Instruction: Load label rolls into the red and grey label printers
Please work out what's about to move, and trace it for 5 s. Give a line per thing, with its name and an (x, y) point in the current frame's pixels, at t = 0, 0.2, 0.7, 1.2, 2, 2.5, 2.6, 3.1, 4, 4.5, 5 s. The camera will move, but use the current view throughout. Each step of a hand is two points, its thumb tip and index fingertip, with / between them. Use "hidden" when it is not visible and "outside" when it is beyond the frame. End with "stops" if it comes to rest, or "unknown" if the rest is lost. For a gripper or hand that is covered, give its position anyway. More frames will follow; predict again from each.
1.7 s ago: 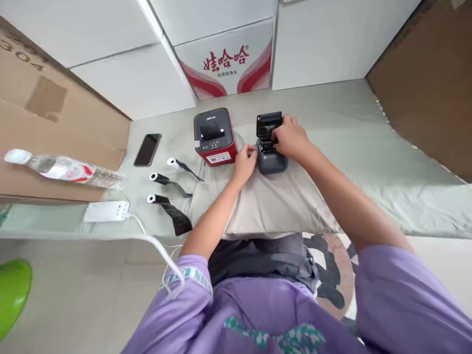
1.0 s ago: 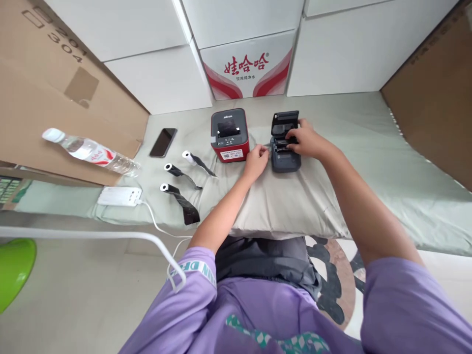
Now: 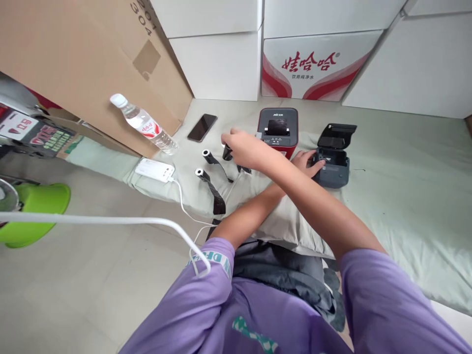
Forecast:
grey label printer: (333, 165) (333, 165) (332, 165) (327, 174) (329, 168) (327, 168) (328, 167) (329, 169) (331, 169) (332, 167) (335, 166)
label roll with black strip: (209, 156) (209, 156) (205, 155) (323, 135) (339, 154) (330, 157) (331, 157) hidden hidden hidden hidden
left hand: (323, 162)/(318, 153) (325, 161)/(321, 151) (325, 161)/(321, 152) (321, 158)/(320, 158) (318, 160)/(320, 154) (318, 160)/(318, 154) (319, 161)/(319, 153) (319, 159)/(319, 151) (323, 160)/(324, 153) (257, 136)/(258, 126) (260, 139)/(267, 129)
right hand: (232, 152)/(224, 147) (229, 158)/(222, 158) (207, 156)/(204, 154) (312, 135)/(297, 138) (337, 160)/(333, 146) (332, 155)/(333, 151) (338, 148)/(340, 144) (342, 148)/(335, 146) (347, 153)/(345, 141) (366, 141)/(354, 138) (294, 113)/(292, 111)

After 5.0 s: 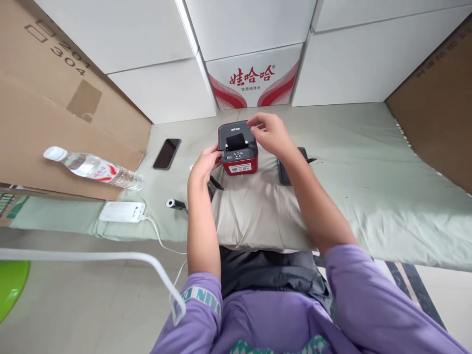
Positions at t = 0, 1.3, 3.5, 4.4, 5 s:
white label roll with black strip: (199, 171) (199, 171) (199, 171) (200, 148) (222, 134)
label roll with black strip: hidden (239, 145) (174, 181) stops
left hand: (224, 155)/(229, 143) (213, 150)/(217, 142) (277, 173)/(281, 174) (281, 175)/(281, 174) (277, 172)/(280, 173)
right hand: (246, 128)/(244, 125) (239, 141)/(234, 142) (171, 159)/(172, 157) (204, 157)/(197, 149) (217, 144)/(218, 121)

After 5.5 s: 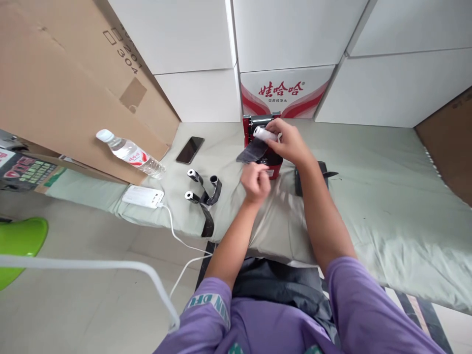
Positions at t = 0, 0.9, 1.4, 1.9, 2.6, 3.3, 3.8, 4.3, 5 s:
white label roll with black strip: (265, 135) (260, 145) (260, 144) (260, 143) (260, 146) (258, 147) (259, 151) stops
left hand: (261, 169)/(267, 170) (248, 153)/(246, 143) (245, 152)/(245, 142) (245, 151)/(244, 143) (246, 152)/(246, 143) (246, 151)/(246, 143) (246, 151)/(247, 143) (247, 152)/(246, 143) (254, 156)/(260, 162)
right hand: (261, 139)/(263, 131) (266, 145)/(260, 141) (265, 144)/(260, 144) (265, 145)/(259, 142) (262, 147)/(253, 141) (253, 148)/(253, 145) (261, 148)/(258, 145) (261, 127)/(262, 133) (276, 131)/(274, 136)

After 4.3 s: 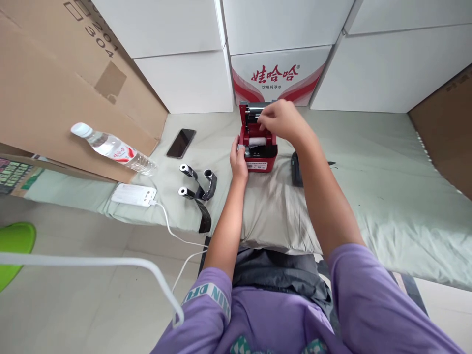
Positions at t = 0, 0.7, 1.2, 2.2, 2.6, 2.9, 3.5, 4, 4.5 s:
left hand: (242, 143)/(241, 134) (249, 147)/(256, 153) (241, 137)/(240, 131) (238, 145)/(240, 137) (238, 151)/(237, 146) (300, 171)/(294, 163) (297, 170)/(293, 168) (292, 172)/(293, 168) (293, 162)/(302, 150)
right hand: (256, 116)/(257, 123) (272, 120)/(270, 125) (270, 136)/(274, 125) (282, 138)/(277, 131) (388, 135)/(375, 121) (325, 151)/(318, 149) (329, 154)/(322, 154) stops

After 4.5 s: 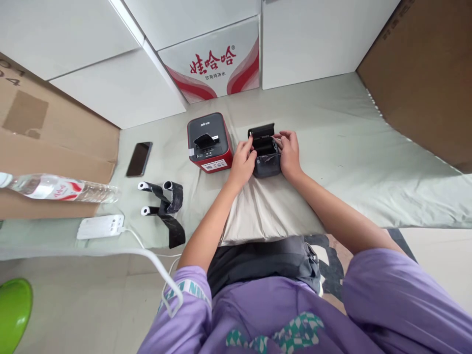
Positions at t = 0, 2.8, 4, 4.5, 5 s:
thin black label roll with wide core: (169, 188) (168, 170) (266, 146) (266, 148) hidden
left hand: (251, 150)/(258, 135) (179, 170)/(175, 164) (263, 146)/(263, 141) (262, 128)/(264, 117) (261, 146)/(263, 144)

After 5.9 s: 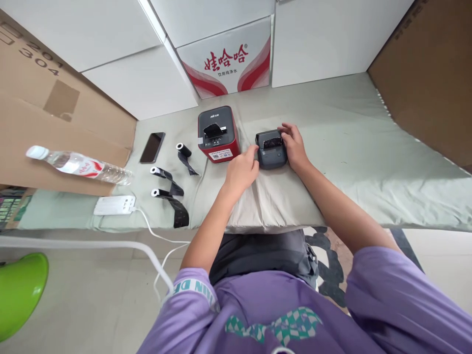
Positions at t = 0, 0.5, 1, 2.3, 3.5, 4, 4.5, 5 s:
white label roll with black strip: hidden hidden hidden (215, 128) (165, 101) (161, 149) (169, 150) (169, 150)
left hand: (252, 161)/(258, 149) (202, 138)/(199, 136) (203, 141)/(199, 136) (210, 134)/(218, 131) (165, 108)/(165, 98) (170, 151)/(164, 146) (158, 158)/(156, 151) (158, 167)/(162, 158)

